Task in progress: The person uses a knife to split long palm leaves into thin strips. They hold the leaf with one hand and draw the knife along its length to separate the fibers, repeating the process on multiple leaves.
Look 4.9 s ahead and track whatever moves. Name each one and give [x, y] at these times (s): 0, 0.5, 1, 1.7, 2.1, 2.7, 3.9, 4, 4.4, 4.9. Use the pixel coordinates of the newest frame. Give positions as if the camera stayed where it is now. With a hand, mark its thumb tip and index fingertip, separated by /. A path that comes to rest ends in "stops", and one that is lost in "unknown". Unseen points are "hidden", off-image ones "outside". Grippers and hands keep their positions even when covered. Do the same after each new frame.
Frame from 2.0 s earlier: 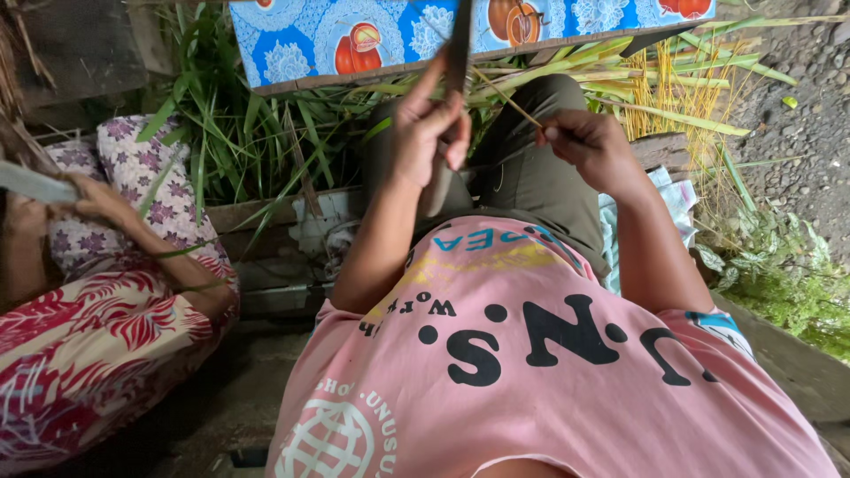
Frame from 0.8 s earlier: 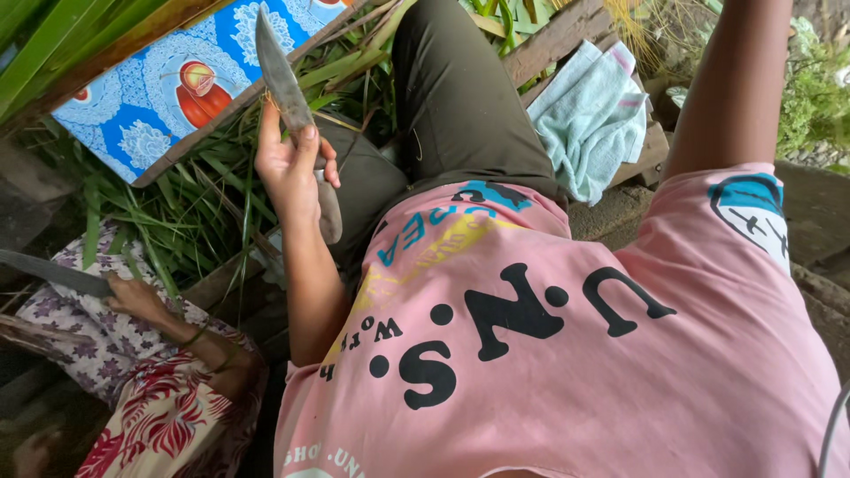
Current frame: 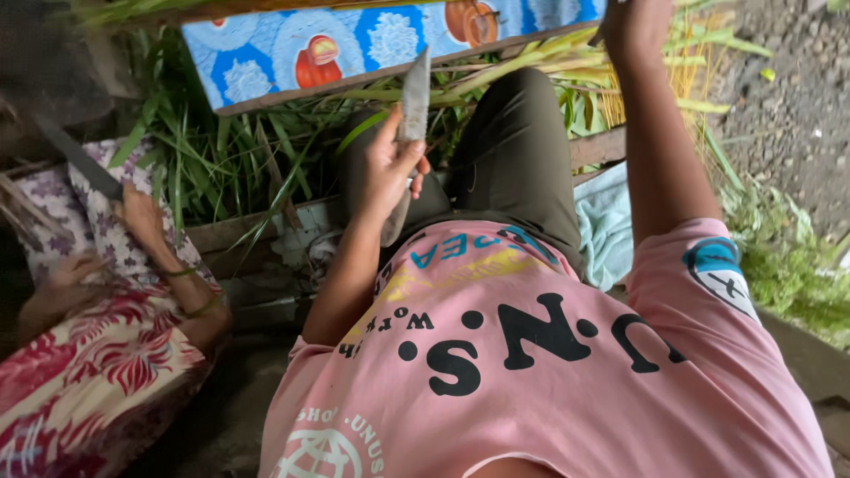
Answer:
knife with serrated spine and grey-brown handle: [410, 143] [413, 146] [420, 156] [456, 167] [463, 167] [461, 167] [439, 96] [447, 93] [474, 126] [477, 128]
long yellow-brown palm leaf: hidden outside [421, 38] [494, 54] [503, 56] [499, 54] [435, 52] [434, 47] [449, 43] [453, 48]
left hand: [420, 143]/[400, 105] [420, 150]/[400, 111] [428, 161]/[405, 117] [461, 177]/[445, 128] [466, 180]/[454, 131] [462, 179]/[458, 128] [442, 110]/[421, 61] [452, 113]/[434, 65] [480, 147]/[485, 110] [477, 143]/[491, 113]

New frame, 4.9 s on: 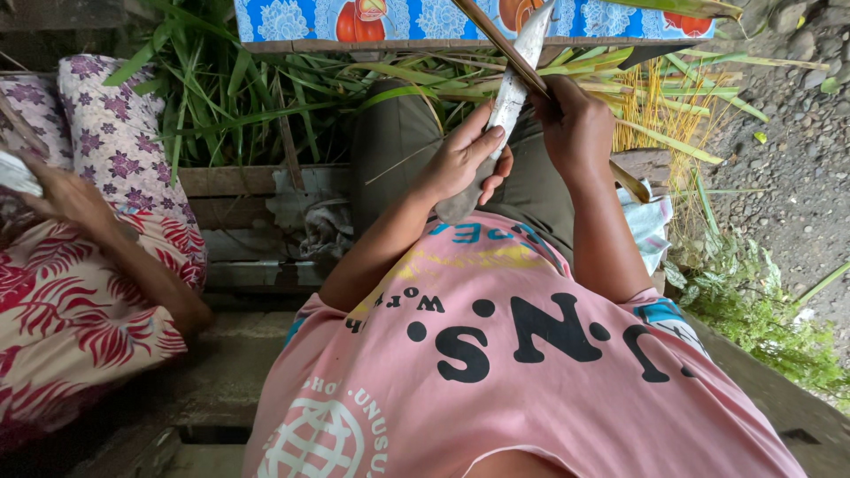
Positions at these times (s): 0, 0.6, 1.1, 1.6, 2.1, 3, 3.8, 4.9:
knife with serrated spine and grey-brown handle: [505, 117] [442, 82] [489, 104] [405, 80] [483, 97] [373, 64] [366, 59] [496, 68]
long yellow-brown palm leaf: [494, 35] [442, 54] [459, 65] [456, 63] [480, 74] [502, 49] [616, 24] [424, 12]
left hand: [503, 131]/[520, 105] [445, 89]/[454, 59] [492, 119]/[504, 108] [411, 82]/[409, 72] [483, 112]/[490, 108] [371, 69]/[352, 21] [389, 71]/[367, 25] [517, 88]/[495, 53]
right hand: [538, 95]/[538, 90] [562, 123]/[562, 118] [529, 116]/[525, 94] [599, 116]/[593, 111] [526, 99]/[528, 78] [639, 65]/[623, 61] [657, 37]/[645, 16] [432, 19]/[447, 12]

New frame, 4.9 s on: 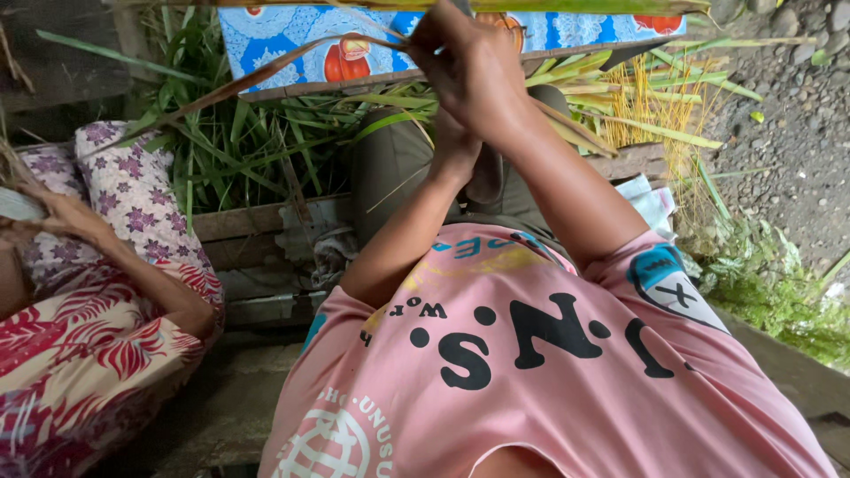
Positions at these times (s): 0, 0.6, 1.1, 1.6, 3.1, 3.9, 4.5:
knife with serrated spine and grey-brown handle: [475, 86] [382, 77] [410, 83] [407, 102] [335, 85] [345, 102] [457, 142]
long yellow-brown palm leaf: [398, 46] [400, 59] [375, 57] [395, 96] [357, 75] [361, 97] [405, 109]
thin yellow palm midrib: hidden hidden hidden [517, 51] [595, 40] [646, 93] [505, 61]
left hand: [497, 102]/[473, 72] [381, 50]/[374, 19] [436, 83]/[426, 75] [430, 94]/[419, 85] [354, 71]/[342, 78] [362, 93]/[360, 95] [460, 160]/[470, 143]
right hand: [407, 51]/[420, 44] [552, 93]/[542, 91] [507, 113]/[510, 108] [511, 74]/[510, 79] [701, 16]/[701, 26] [765, 35]/[751, 19] [576, 41]/[552, 54]

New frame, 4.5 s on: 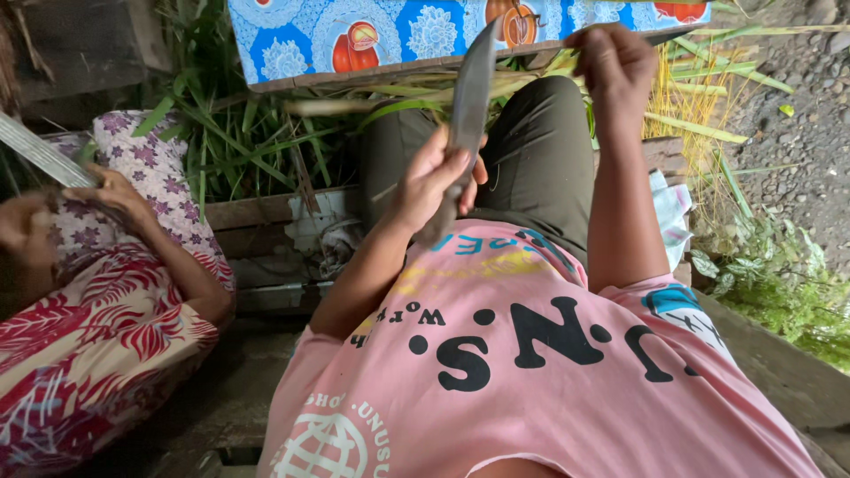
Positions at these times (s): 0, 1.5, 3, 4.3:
knife with serrated spine and grey-brown handle: [465, 135] [516, 129] [516, 128] [445, 79]
thin yellow palm midrib: [518, 52] [484, 35] [502, 45] [485, 46]
left hand: [467, 154]/[478, 136] [517, 137]/[520, 70] [512, 141]/[519, 79] [449, 78]/[435, 14]
right hand: [593, 31]/[568, 45] [539, 81]/[544, 104] [539, 94]/[530, 117] [560, 124]/[556, 109]

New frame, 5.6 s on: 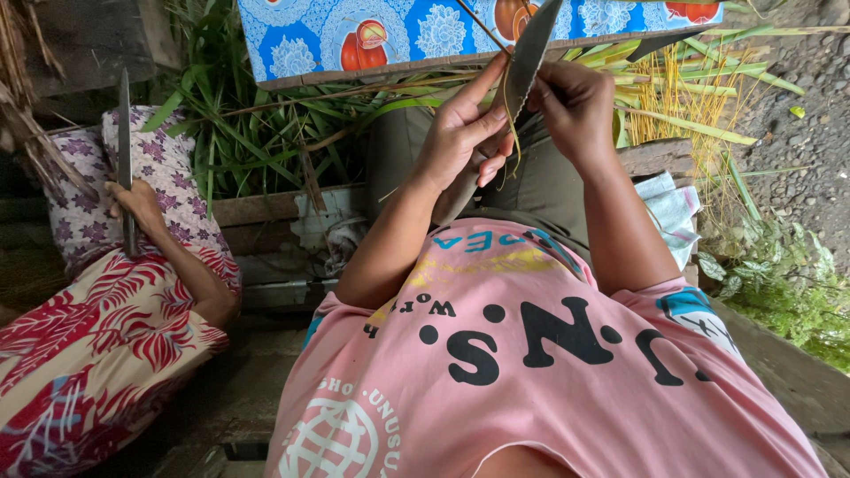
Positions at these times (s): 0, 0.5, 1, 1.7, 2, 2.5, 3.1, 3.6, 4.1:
knife with serrated spine and grey-brown handle: [509, 100] [433, 73] [500, 101] [506, 105] [459, 89] [499, 104] [496, 106] [389, 77] [508, 118]
thin yellow palm midrib: [485, 28] [490, 53] [478, 33] [474, 30] [476, 45] [475, 34] [474, 38] [498, 64] [471, 63]
left hand: [506, 111]/[505, 51] [437, 70]/[423, 12] [496, 110]/[491, 49] [503, 115]/[501, 52] [462, 93]/[449, 32] [497, 116]/[490, 51] [492, 115]/[487, 53] [393, 71]/[370, 19] [505, 129]/[498, 63]
right hand: [528, 74]/[523, 89] [568, 112]/[560, 113] [546, 81]/[540, 82] [532, 75]/[524, 77] [549, 92]/[543, 92] [542, 74]/[539, 81] [535, 81]/[529, 81] [580, 93]/[576, 93] [528, 93]/[529, 97]

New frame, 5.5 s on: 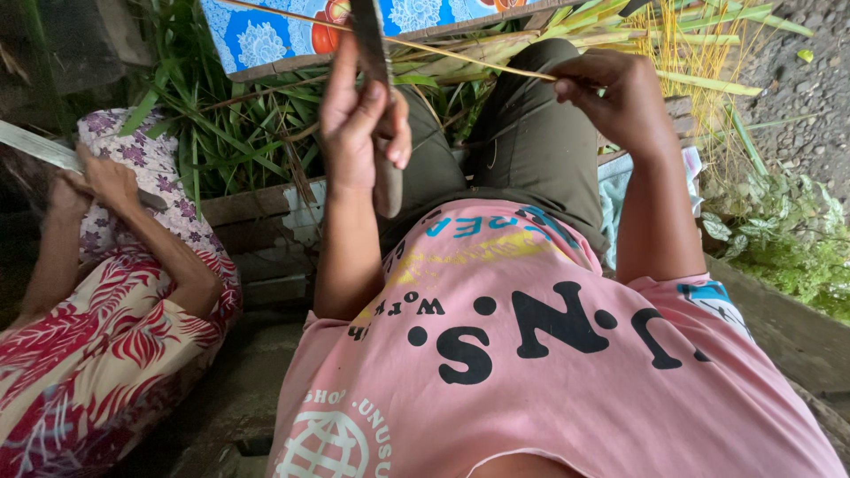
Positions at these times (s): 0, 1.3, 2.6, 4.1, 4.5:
knife with serrated spine and grey-brown handle: [379, 82] [497, 118] [497, 118] [436, 76] [437, 74]
thin yellow palm midrib: [405, 44] [449, 47] [461, 47] [479, 68] [480, 65]
left hand: [381, 93]/[347, 32] [493, 131]/[491, 63] [493, 130]/[492, 57] [441, 97]/[424, 27] [435, 90]/[418, 19]
right hand: [553, 84]/[548, 76] [517, 80]/[507, 77] [517, 92]/[509, 109] [514, 99]/[504, 97] [528, 107]/[520, 105]

